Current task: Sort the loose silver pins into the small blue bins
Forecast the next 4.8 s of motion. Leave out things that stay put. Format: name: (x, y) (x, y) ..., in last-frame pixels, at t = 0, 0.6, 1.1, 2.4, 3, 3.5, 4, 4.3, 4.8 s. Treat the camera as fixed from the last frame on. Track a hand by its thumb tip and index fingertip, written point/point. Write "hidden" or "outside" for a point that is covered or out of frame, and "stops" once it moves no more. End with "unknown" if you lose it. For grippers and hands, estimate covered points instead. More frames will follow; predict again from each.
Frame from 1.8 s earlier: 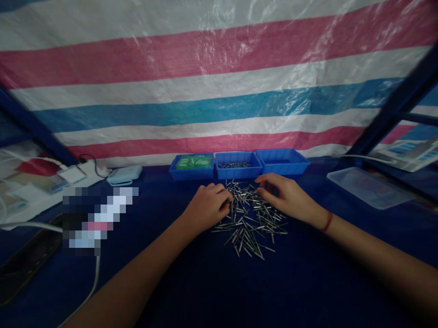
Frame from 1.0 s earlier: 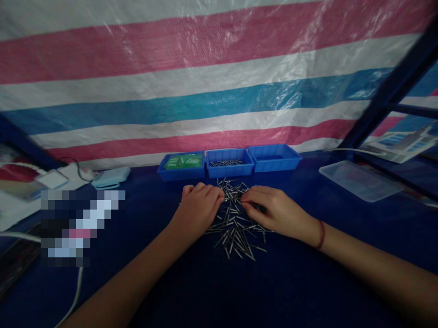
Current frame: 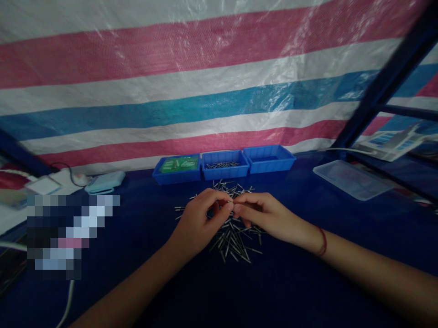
silver pin: (233, 204) (231, 201) (229, 173) hidden hidden hidden hidden hidden hidden
left hand: (229, 206)/(232, 206) (226, 203)/(231, 204) (215, 194)/(217, 189) (224, 204)/(227, 204) (225, 205)/(224, 207) (239, 202)/(241, 208) (238, 206)/(239, 204) (239, 207)/(242, 206) (236, 205)/(238, 205)
right hand: (233, 209)/(233, 216) (235, 208)/(232, 203) (234, 174)/(233, 177) (254, 194)/(248, 191) (253, 198)/(245, 197) (241, 213)/(237, 217) (239, 209)/(240, 218) (240, 208)/(242, 218) (244, 208)/(243, 205)

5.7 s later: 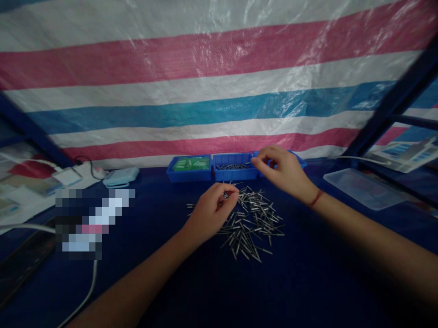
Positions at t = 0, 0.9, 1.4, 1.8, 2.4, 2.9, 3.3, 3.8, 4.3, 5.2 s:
silver pin: hidden hidden hidden (249, 193) (248, 204) (250, 206) (249, 206) (247, 207) (247, 209) hidden
left hand: (237, 196)/(239, 195) (248, 196)/(247, 197) (247, 196)/(249, 194) (248, 191)/(247, 189) (242, 208)/(243, 207) (243, 210)/(248, 208) (246, 212)/(248, 209) (244, 211)/(246, 208) (244, 211)/(243, 207) (204, 190)/(212, 186)
right hand: (253, 161)/(257, 168) (264, 183)/(263, 187) (266, 187)/(263, 191) (255, 207)/(252, 203) (252, 208)/(249, 204) (254, 209)/(252, 210) (255, 210)/(250, 208) (255, 211)/(249, 209) (250, 215)/(245, 212) (238, 163)/(236, 161)

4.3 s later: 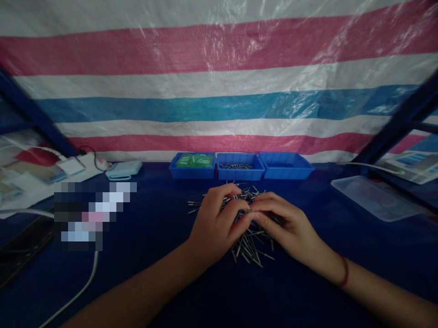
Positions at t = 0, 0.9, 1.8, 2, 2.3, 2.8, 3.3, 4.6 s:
left hand: (248, 212)/(247, 208) (206, 188)/(215, 184) (237, 181)/(237, 184) unknown
right hand: (254, 217)/(248, 213) (243, 162)/(240, 160) (271, 189)/(263, 189) (271, 191)/(262, 190) (271, 190)/(262, 189) (270, 191)/(262, 190) (270, 192)/(261, 192) (256, 207)/(250, 210)

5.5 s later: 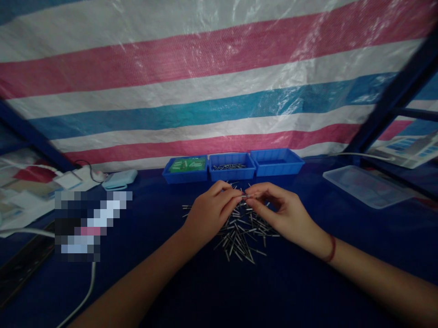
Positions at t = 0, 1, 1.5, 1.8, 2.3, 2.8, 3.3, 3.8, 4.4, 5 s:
left hand: (239, 199)/(243, 197) (223, 193)/(225, 190) (239, 196)/(241, 195) (239, 196)/(239, 196) (237, 198)/(241, 198) (236, 199)/(236, 200) (235, 199)/(235, 201) (233, 199)/(233, 202) (235, 213)/(238, 215) (238, 217)/(241, 216)
right hand: (248, 202)/(245, 195) (242, 156)/(242, 159) (267, 181)/(263, 181) (265, 184)/(260, 185) (264, 186)/(259, 186) (264, 186)/(259, 187) (263, 188)/(258, 189) (264, 187)/(259, 189) (242, 209)/(241, 212) (244, 213)/(242, 214)

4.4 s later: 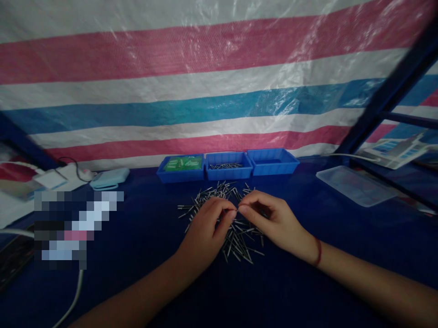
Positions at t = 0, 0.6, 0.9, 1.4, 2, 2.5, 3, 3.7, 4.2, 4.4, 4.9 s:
left hand: (233, 213)/(236, 214) (236, 217)/(239, 215) (233, 216)/(237, 213) (235, 217)/(236, 218) (222, 213)/(229, 201) (225, 208)/(232, 205) (235, 192)/(238, 191) (239, 197)/(236, 198) (238, 200)/(236, 202) (237, 195)/(234, 198) (233, 201)/(233, 200)
right hand: (240, 209)/(239, 212) (243, 213)/(241, 214) (243, 214)/(240, 215) (244, 212)/(241, 221) (223, 153)/(226, 160) (262, 177)/(264, 187) (260, 177)/(265, 188) (259, 179)/(264, 189) (258, 180)/(264, 190) (259, 180)/(263, 190) (242, 205)/(240, 211)

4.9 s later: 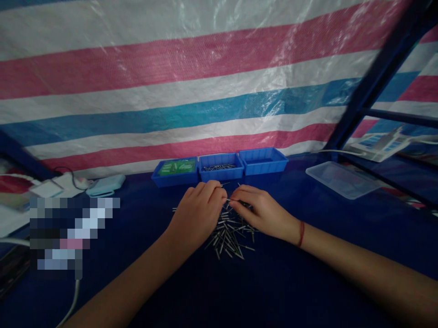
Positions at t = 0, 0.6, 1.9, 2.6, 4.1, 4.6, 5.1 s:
left hand: (223, 200)/(224, 200) (224, 205)/(229, 204) (220, 199)/(222, 199) (207, 197)/(209, 196) (235, 189)/(238, 188) (236, 196)/(237, 195) (233, 193)/(234, 195)
right hand: (231, 204)/(230, 210) (230, 206)/(228, 216) (233, 196)/(236, 201) (248, 179)/(248, 183) (251, 185)/(248, 190) (251, 185)/(248, 191) (244, 197)/(239, 192)

